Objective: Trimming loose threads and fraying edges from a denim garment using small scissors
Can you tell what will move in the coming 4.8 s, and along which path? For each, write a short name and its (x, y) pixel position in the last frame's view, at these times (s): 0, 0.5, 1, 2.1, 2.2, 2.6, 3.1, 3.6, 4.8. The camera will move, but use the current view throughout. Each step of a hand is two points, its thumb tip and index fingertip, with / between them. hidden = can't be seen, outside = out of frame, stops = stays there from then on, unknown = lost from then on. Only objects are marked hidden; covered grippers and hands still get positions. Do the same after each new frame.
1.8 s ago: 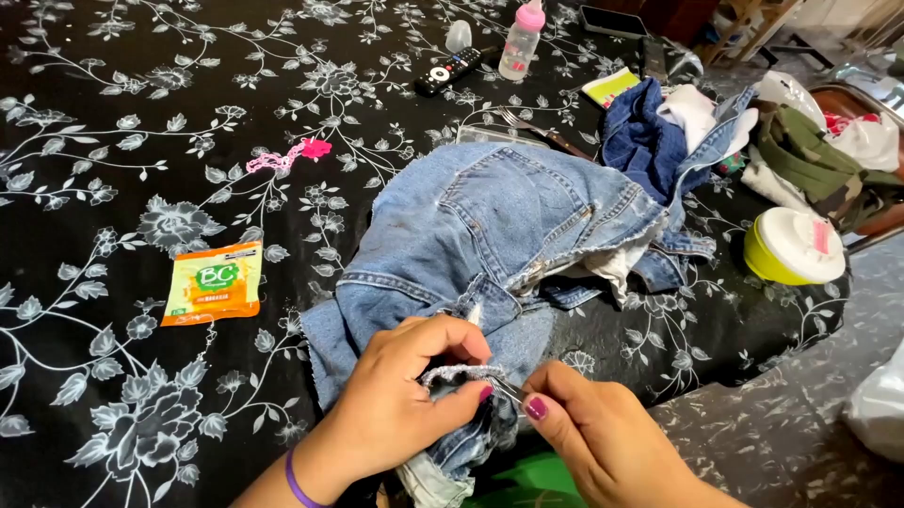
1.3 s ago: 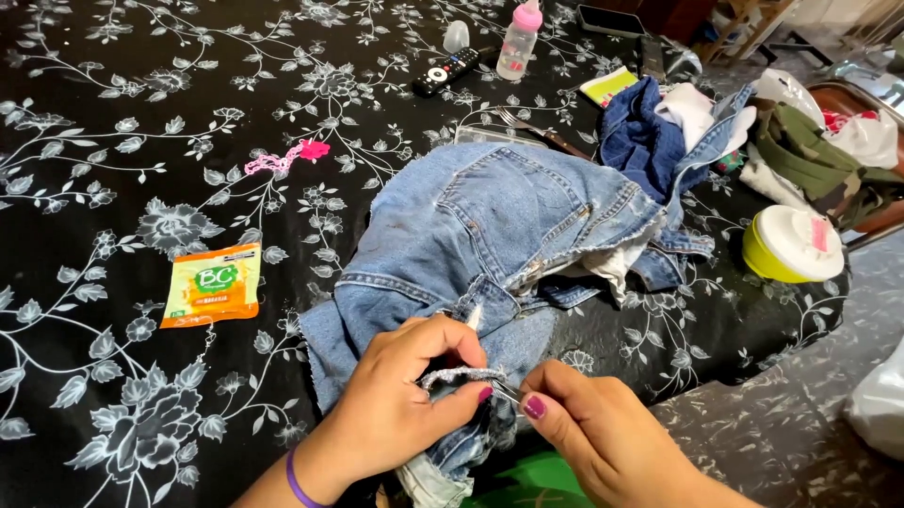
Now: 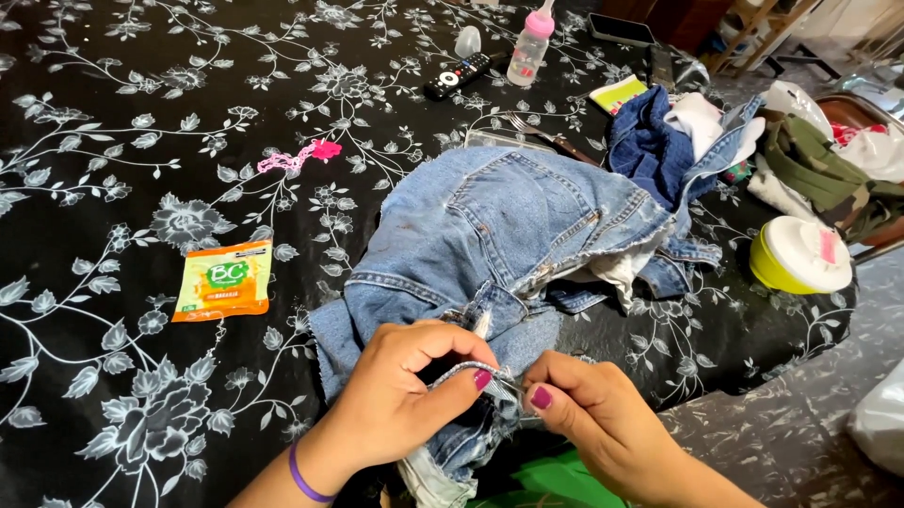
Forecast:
light blue denim garment: (494, 277) (495, 276) (494, 277) (494, 275) (495, 276) (496, 276) (496, 279) (510, 273) (535, 239)
small yellow thread snips: (520, 389) (523, 393) (522, 392) (526, 398) (529, 403) (516, 427) (562, 386) (539, 375) (603, 319)
left hand: (478, 372)/(492, 370) (482, 369)/(492, 368) (486, 367)/(498, 371) (479, 361)/(497, 361) (477, 358)/(500, 362) (471, 355)/(496, 326) (470, 353)/(498, 323) (466, 326)/(489, 310) (556, 327)/(560, 313)
right hand: (532, 388)/(538, 417) (540, 390)/(537, 423) (535, 387)/(546, 424) (542, 390)/(537, 426) (537, 408)/(539, 416) (495, 408)/(503, 377) (527, 393)/(529, 379) (518, 379)/(512, 377) (588, 318)/(579, 309)

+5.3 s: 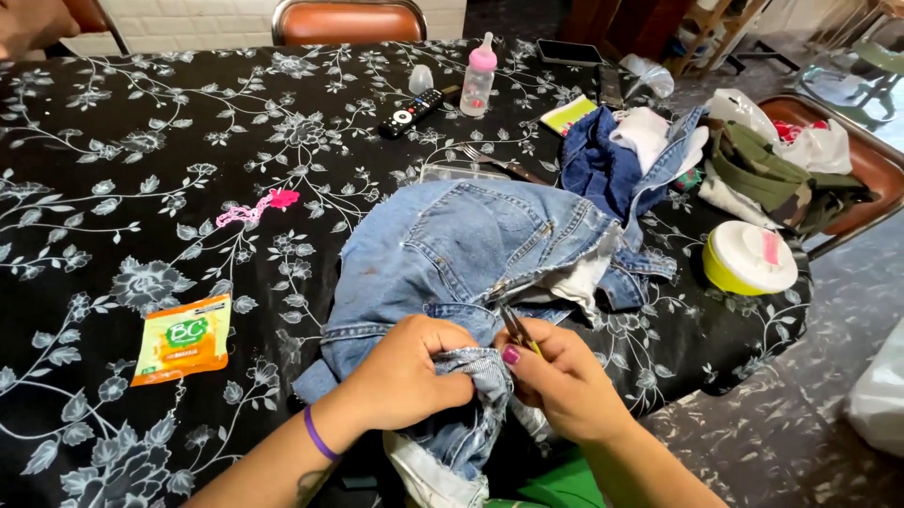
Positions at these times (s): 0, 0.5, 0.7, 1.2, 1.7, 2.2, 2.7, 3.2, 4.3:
light blue denim garment: (459, 285) (463, 292) (463, 292) (468, 290) (453, 310) (441, 317) (447, 303) (442, 296) (441, 294)
small yellow thread snips: (524, 336) (525, 343) (536, 377) (533, 355) (544, 341) (492, 344) (485, 333) (496, 355) (459, 391)
left hand: (463, 382)/(468, 388) (499, 382)/(448, 391) (496, 379)/(446, 387) (507, 393)/(507, 391) (486, 383)/(476, 395) (431, 390)/(421, 399) (425, 371)/(424, 363) (421, 377)/(421, 379) (424, 390)/(414, 401)
right hand: (504, 349)/(501, 359) (509, 360)/(503, 365) (505, 385)/(507, 382) (510, 375)/(515, 382) (544, 350)/(530, 343) (498, 358)/(492, 333) (480, 348)/(484, 324) (491, 362)/(488, 349) (452, 403)/(445, 394)

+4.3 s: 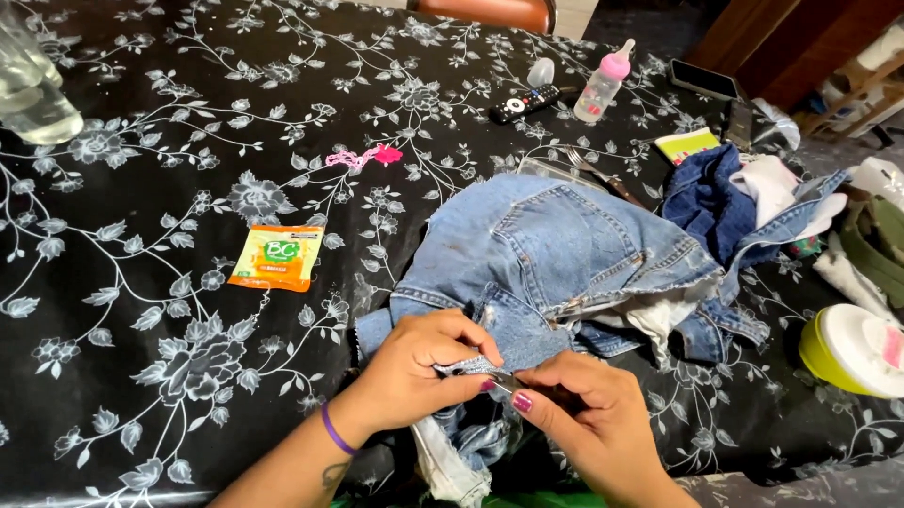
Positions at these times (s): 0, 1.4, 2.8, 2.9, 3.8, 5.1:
small yellow thread snips: (525, 387) (531, 393) (534, 397) (535, 396) (524, 396) (550, 383)
left hand: (492, 375)/(478, 382) (495, 381)/(478, 386) (499, 384)/(488, 388) (499, 385)/(484, 390) (499, 390)/(490, 395) (498, 390)/(495, 393)
right hand: (516, 396)/(508, 385) (522, 401)/(516, 394) (525, 408)/(524, 397) (525, 406)/(525, 400) (523, 406)/(522, 400) (513, 393)/(510, 388)

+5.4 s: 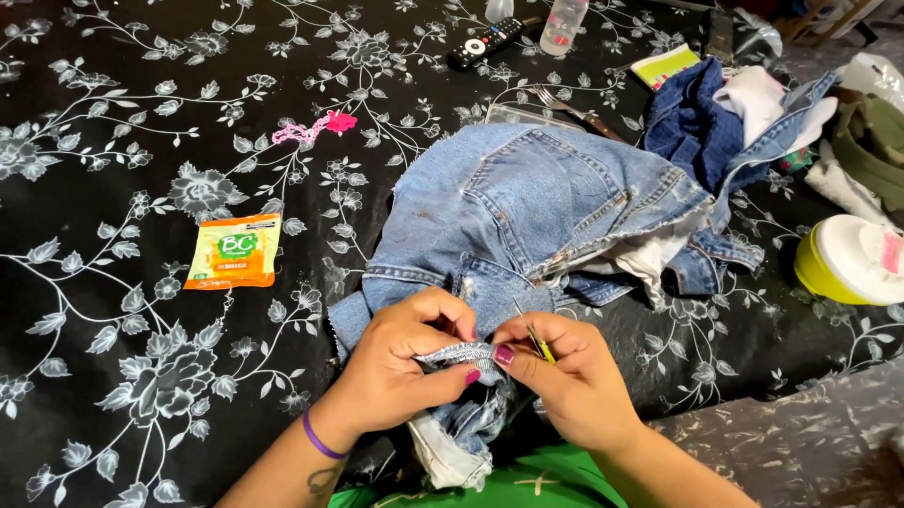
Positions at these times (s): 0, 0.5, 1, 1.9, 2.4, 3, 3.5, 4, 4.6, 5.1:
small yellow thread snips: (537, 339) (529, 341) (526, 386) (521, 387) (525, 379) (512, 380) (509, 385) (506, 378) (508, 379) (549, 364)
left hand: (478, 367)/(460, 372) (486, 371)/(489, 373) (483, 373)/(482, 372) (479, 374)/(476, 374) (478, 371)/(478, 372) (481, 372)/(478, 375) (479, 372)/(478, 376) (477, 369)/(477, 373) (478, 369)/(479, 372) (481, 369)/(484, 365)
right hand: (498, 353)/(495, 351) (496, 363)/(495, 351) (534, 368)/(547, 408) (532, 363)/(530, 406) (534, 374)/(548, 407) (520, 379)/(543, 416) (518, 379)/(540, 416) (510, 373)/(540, 407) (519, 375)/(541, 409) (514, 378)/(508, 371)

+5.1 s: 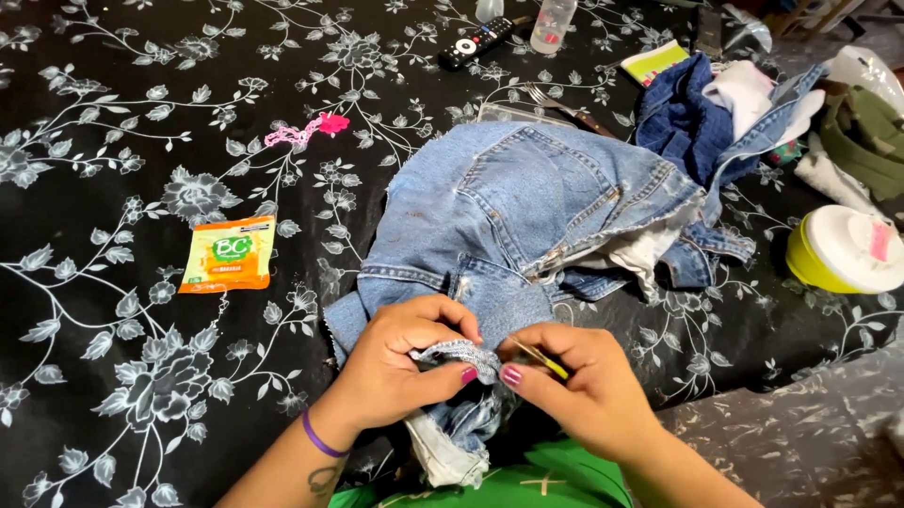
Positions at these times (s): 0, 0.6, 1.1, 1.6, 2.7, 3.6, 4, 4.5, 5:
small yellow thread snips: (542, 358) (533, 354) (549, 344) (546, 414) (575, 345) (554, 354) (488, 406) (521, 384) (473, 398)
left hand: (474, 365)/(477, 360) (480, 374)/(475, 367) (487, 377)/(482, 361) (462, 348)/(466, 369) (448, 350)/(455, 377) (453, 359)/(443, 378) (446, 363)/(438, 381) (449, 359)/(438, 381) (439, 383)/(442, 379)
right hand: (507, 373)/(501, 366) (504, 360)/(499, 371) (516, 353)/(521, 367) (516, 405)/(497, 397) (548, 340)/(533, 337) (533, 355)/(512, 347) (474, 392)/(468, 367) (500, 374)/(489, 377) (458, 391)/(477, 360)

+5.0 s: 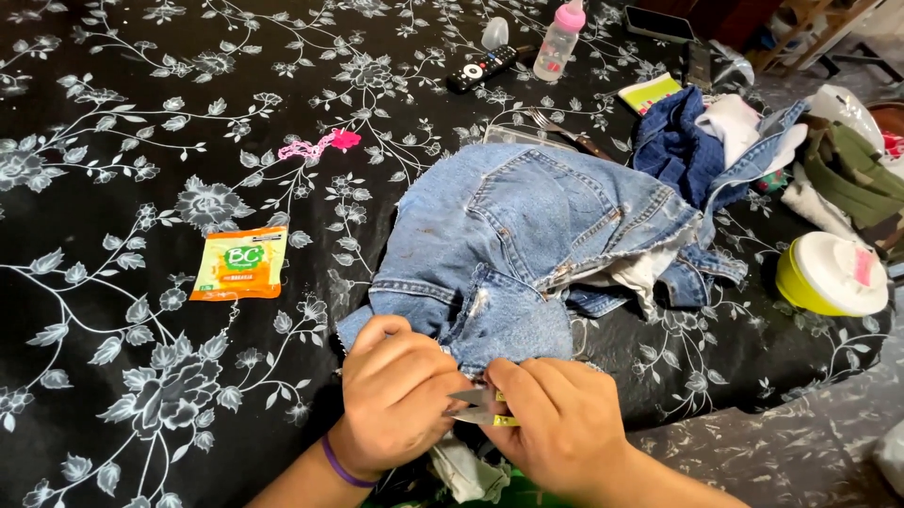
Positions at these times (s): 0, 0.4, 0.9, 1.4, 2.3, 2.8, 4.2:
small yellow thread snips: (489, 408) (576, 388) (620, 356) (610, 364) (593, 339) (533, 364) (610, 370)
left hand: (464, 391)/(462, 389) (462, 361)/(453, 393) (460, 346)/(457, 375) (428, 331)/(435, 359) (526, 366)/(519, 370) (519, 349)/(518, 358) (325, 326)/(316, 330)
right hand: (475, 401)/(493, 372) (562, 394)/(545, 391) (597, 361)/(588, 375) (590, 373)/(590, 393) (568, 349)/(555, 360) (540, 381)/(547, 356) (597, 381)/(592, 364)

